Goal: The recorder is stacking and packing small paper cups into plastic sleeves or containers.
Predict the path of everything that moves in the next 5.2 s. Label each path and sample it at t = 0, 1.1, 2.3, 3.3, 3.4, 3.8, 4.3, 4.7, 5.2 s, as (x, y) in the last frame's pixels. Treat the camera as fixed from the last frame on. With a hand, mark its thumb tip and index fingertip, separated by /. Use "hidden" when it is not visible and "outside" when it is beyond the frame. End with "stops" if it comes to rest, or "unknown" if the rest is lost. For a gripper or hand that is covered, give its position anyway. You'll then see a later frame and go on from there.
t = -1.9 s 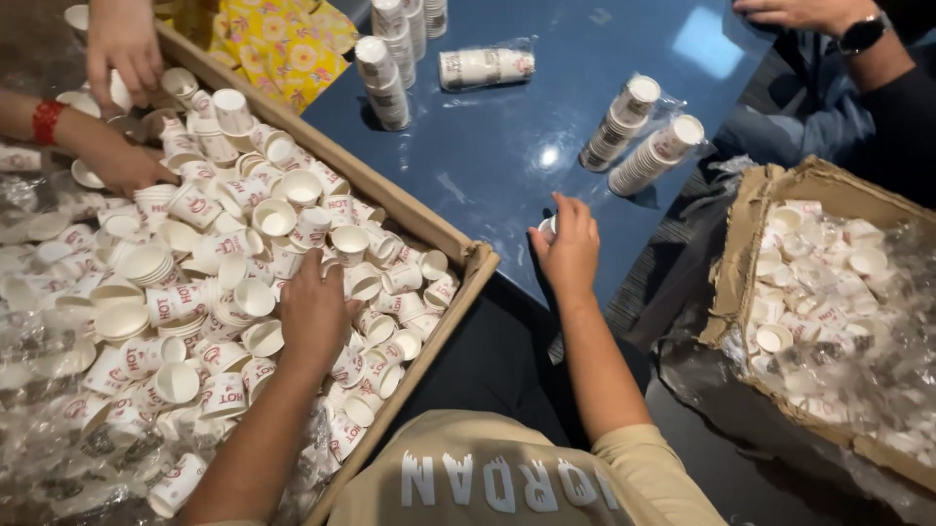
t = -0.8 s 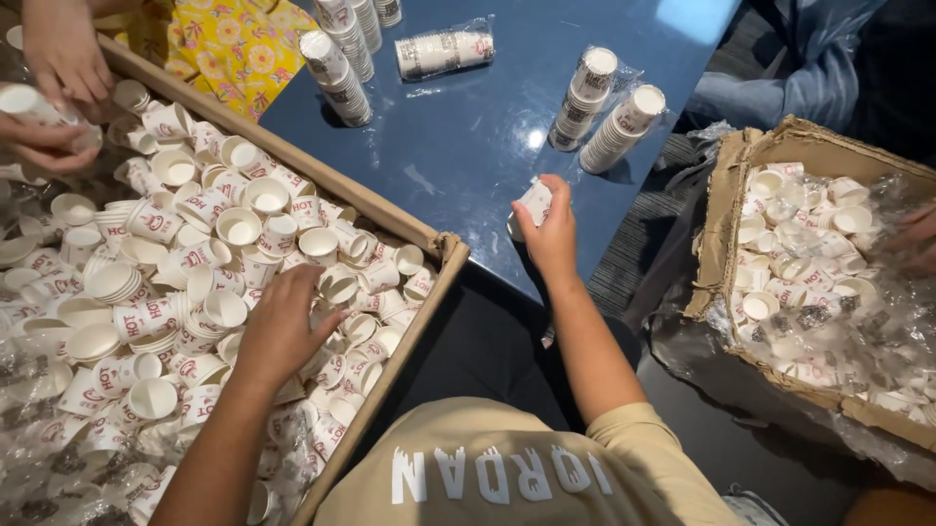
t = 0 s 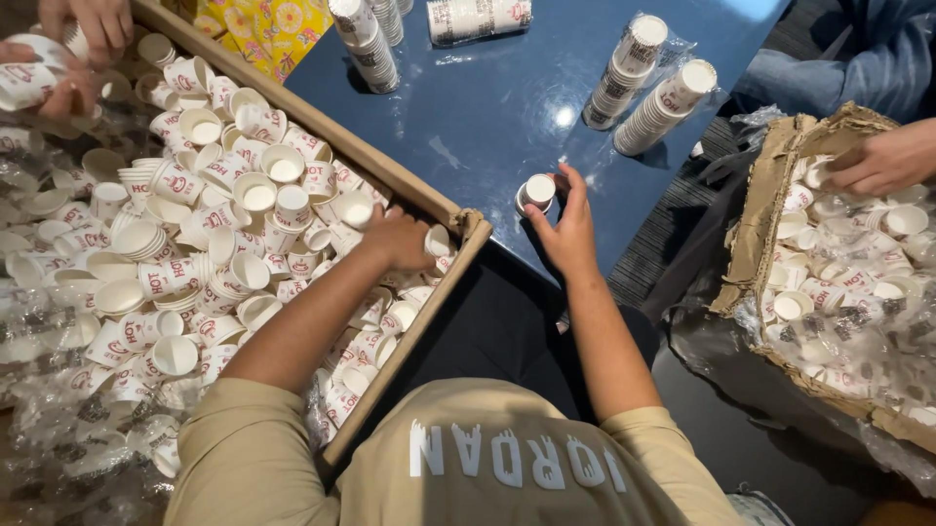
white paper cup with red print: (436, 241) (541, 194) hidden hidden hidden hidden hidden hidden hidden
white paper cup with red print: hidden hidden hidden hidden hidden hidden hidden (375, 302) (427, 138)
left hand: (425, 253)/(410, 235) (536, 224)/(534, 175) (394, 257)/(398, 216) (382, 226)/(368, 228) (373, 235)/(370, 232) (375, 226)/(366, 225) (369, 330)/(396, 269) (362, 310)/(370, 268) (419, 140)/(411, 118)
right hand: (525, 207)/(562, 166) (527, 220)/(571, 163) (517, 221)/(543, 179) stops

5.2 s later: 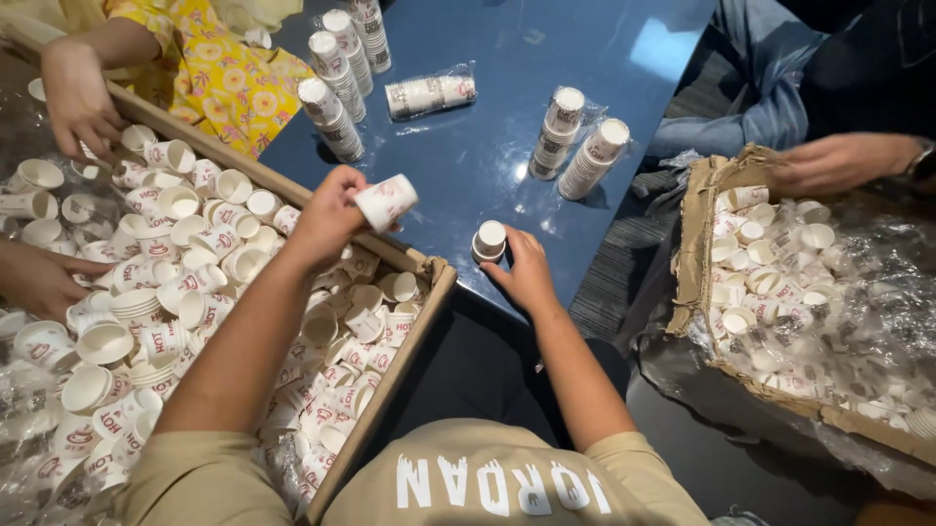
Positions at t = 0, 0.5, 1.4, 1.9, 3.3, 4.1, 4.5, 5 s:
white paper cup with red print: (385, 202) (489, 198) (501, 231) hidden hidden hidden hidden hidden
white paper cup with red print: hidden hidden hidden hidden hidden (378, 305) (483, 208) hidden
left hand: (377, 205)/(368, 186) (490, 198)/(499, 173) (500, 250)/(507, 211) (371, 225)/(352, 227) (501, 258)/(499, 215) (384, 339)/(363, 303) (472, 222)/(488, 203) (415, 246)/(410, 198)

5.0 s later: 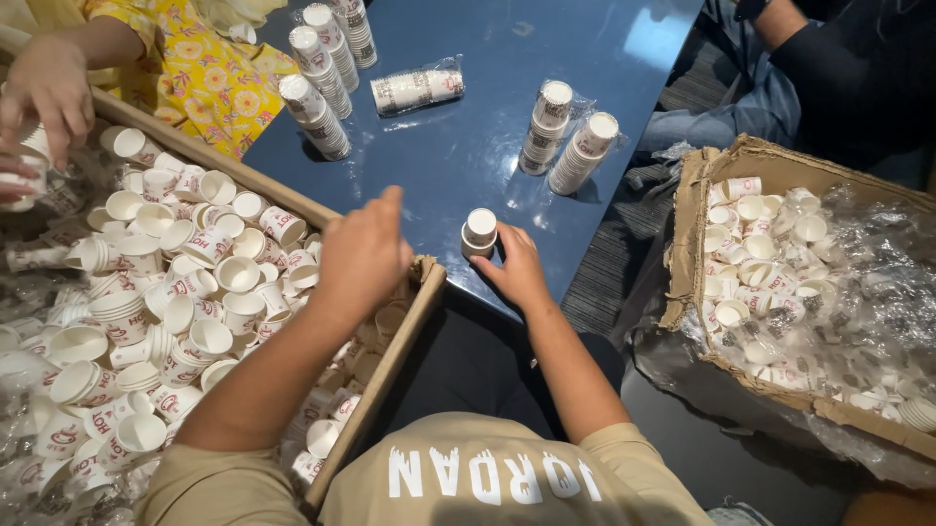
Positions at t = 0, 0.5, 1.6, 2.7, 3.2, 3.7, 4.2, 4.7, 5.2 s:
stack of white paper cups: (478, 234) (477, 233) (488, 231) (493, 236) (492, 230) (494, 238) (506, 243) (534, 214) (559, 188)
white paper cup with red print: hidden (361, 302) (493, 187) hidden hidden hidden hidden hidden hidden
white paper cup with red print: hidden hidden hidden hidden (367, 311) (497, 217) hidden hidden hidden
left hand: (401, 239)/(395, 190) (351, 324)/(350, 313) (505, 223)/(489, 172) (385, 277)/(372, 246) (382, 322)/(359, 327) (490, 241)/(499, 203) (503, 227)/(503, 209) (528, 249)/(529, 198) (522, 197)/(502, 177)
right hand: (473, 259)/(489, 222) (472, 258)/(488, 220) (476, 258)/(493, 230) (468, 259)/(495, 216) (468, 255)/(494, 212) (473, 255)/(494, 210) (469, 255)/(486, 222) (473, 253)/(489, 225) (533, 213)/(568, 194)

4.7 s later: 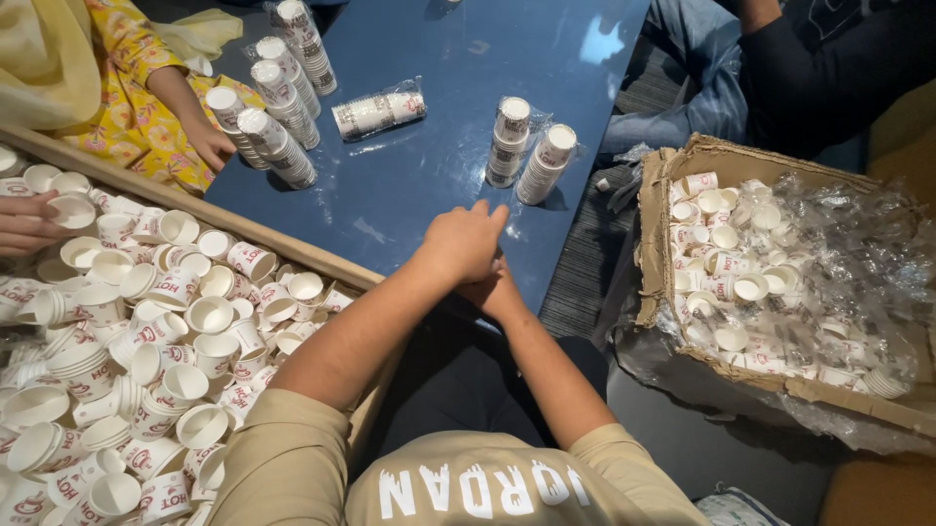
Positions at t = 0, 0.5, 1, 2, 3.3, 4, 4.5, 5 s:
stack of white paper cups: (503, 230) (525, 203) (536, 190) (480, 213) (484, 215) (483, 218) (483, 240) (483, 237)
white paper cup with red print: hidden hidden hidden hidden (462, 133) (473, 178) (478, 203) (493, 201)
left hand: (500, 265)/(497, 215) (490, 215)/(469, 197) (502, 237)/(485, 217) (351, 377)/(355, 366) (431, 155)/(434, 152) (453, 174)/(452, 178) (480, 215)/(490, 188) (497, 217)/(502, 194)
right hand: (447, 273)/(461, 244) (503, 230)/(535, 209) (519, 219)/(549, 198) (473, 249)/(488, 215) (477, 251)/(493, 215) (495, 232)/(501, 207) (500, 232)/(495, 208) (503, 227)/(510, 204)

